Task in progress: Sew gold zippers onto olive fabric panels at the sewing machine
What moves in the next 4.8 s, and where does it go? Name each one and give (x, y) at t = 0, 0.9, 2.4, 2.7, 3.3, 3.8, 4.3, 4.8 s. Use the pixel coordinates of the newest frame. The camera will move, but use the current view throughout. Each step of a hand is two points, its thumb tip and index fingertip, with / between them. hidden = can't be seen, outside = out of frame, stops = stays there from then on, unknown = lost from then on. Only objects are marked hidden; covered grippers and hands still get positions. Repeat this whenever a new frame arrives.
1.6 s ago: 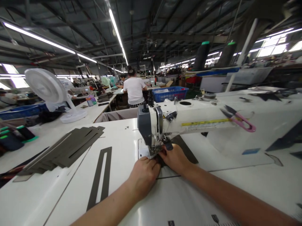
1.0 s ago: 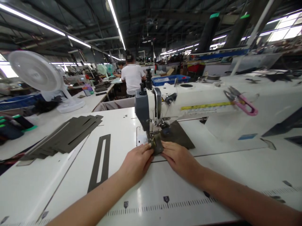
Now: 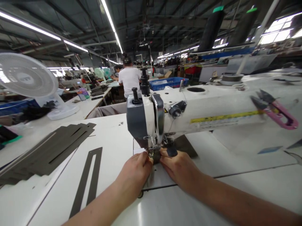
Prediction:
olive fabric panel with gold zipper: (182, 148) (173, 147) (194, 170) (191, 183) (185, 177) (185, 179) (186, 183) (185, 179)
left hand: (152, 161)/(151, 166) (159, 175)/(161, 170) (205, 212)/(213, 196) (151, 170)/(154, 165) (146, 158)/(149, 160) (148, 166)/(153, 164) (151, 162)/(152, 164) (149, 161)/(150, 165)
right hand: (161, 159)/(158, 164) (185, 157)/(181, 157) unknown

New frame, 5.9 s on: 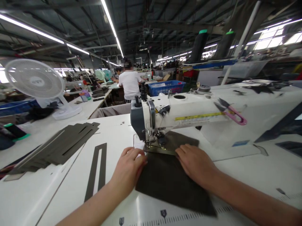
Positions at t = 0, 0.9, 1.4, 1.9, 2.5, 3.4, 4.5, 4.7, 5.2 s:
olive fabric panel with gold zipper: (171, 173) (165, 181) (179, 161) (180, 179) (180, 179) (175, 188) (175, 180) (172, 176) (174, 161)
left hand: (145, 160)/(150, 159) (152, 152)/(156, 154) (146, 154)/(152, 155) (148, 166)/(154, 164) (148, 164)/(150, 167) (148, 162)/(154, 158) (148, 159)/(152, 156) (146, 161)/(151, 157) (149, 174)/(155, 169)
right hand: (176, 155)/(176, 156) (121, 219)/(125, 194) unknown

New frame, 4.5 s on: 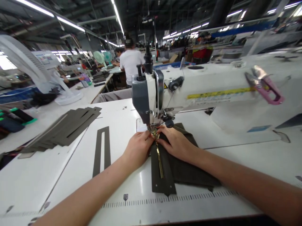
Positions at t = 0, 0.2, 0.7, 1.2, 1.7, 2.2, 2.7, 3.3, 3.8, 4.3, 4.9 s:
olive fabric panel with gold zipper: (178, 163) (176, 160) (179, 145) (178, 143) (170, 145) (175, 138) (176, 135) (174, 134) (174, 130) (172, 127) (171, 127)
left hand: (151, 143)/(155, 140) (149, 145)/(154, 141) (151, 157)/(158, 152) (151, 150)/(157, 149) (149, 144)/(156, 141) (149, 146)/(156, 141) (149, 144)/(157, 141) (151, 151)/(156, 149) (152, 145)/(154, 145) (148, 141)/(153, 138) (150, 138)/(153, 138)
right hand: (158, 139)/(157, 136) (159, 135)/(159, 135) (168, 185)/(157, 160) (167, 177)/(155, 156) (158, 133)/(159, 133) (157, 152)/(154, 139) (161, 162)/(154, 145) (163, 152)/(155, 148) (161, 146)/(154, 141) (158, 140)/(153, 135) (159, 136)/(154, 135)

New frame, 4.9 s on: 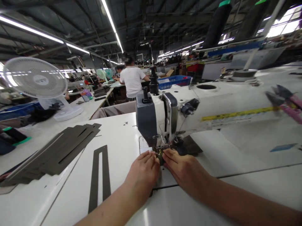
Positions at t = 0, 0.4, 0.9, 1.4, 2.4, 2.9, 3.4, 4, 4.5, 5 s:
olive fabric panel with gold zipper: (182, 149) (183, 147) (184, 146) (198, 154) (195, 165) (194, 170) (211, 187) (198, 185) (194, 178) (193, 175)
left hand: (158, 165)/(161, 163) (159, 161)/(161, 161) (157, 161)/(160, 161) (183, 193)/(186, 178) (174, 220)/(171, 218) (225, 215)/(222, 189) (178, 189)/(183, 186) (157, 165)/(161, 165) (157, 158)/(160, 159) (155, 159)/(160, 158)
right hand: (168, 161)/(162, 159) (167, 158)/(161, 159) (167, 158)/(161, 160) (199, 179)/(193, 182) unknown

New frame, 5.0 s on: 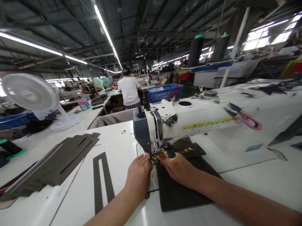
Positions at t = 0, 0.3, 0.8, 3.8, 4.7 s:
olive fabric panel with gold zipper: hidden hidden hidden outside (232, 220)
left hand: (152, 164)/(156, 163) (151, 163)/(156, 164) (151, 164)/(156, 164) outside/(196, 225) (170, 182)/(177, 169)
right hand: (162, 161)/(156, 163) (161, 161)/(154, 162) (162, 162)/(154, 163) (293, 223)/(282, 208) outside

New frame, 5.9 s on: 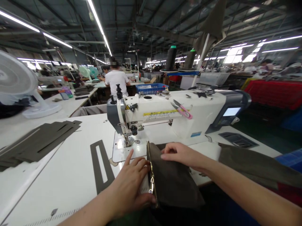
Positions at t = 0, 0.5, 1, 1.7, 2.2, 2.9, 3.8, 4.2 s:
olive fabric panel with gold zipper: (174, 177) (168, 177) (164, 174) (160, 173) (154, 165) (154, 176) (155, 165) (157, 166)
slotted olive facing strip: (101, 165) (101, 165) (101, 165) (101, 165) (109, 172) (119, 183) (134, 163) (138, 165)
left hand: (159, 203)/(155, 170) (151, 207)/(148, 162) (149, 201)/(145, 155) (127, 223)/(139, 204) unknown
right hand: (162, 156)/(166, 157) (163, 145)/(160, 142) (146, 207)/(145, 191) (144, 160)/(137, 153) (140, 159)/(131, 156) (137, 169)/(131, 157) (133, 165)/(128, 151) (135, 170)/(133, 153)

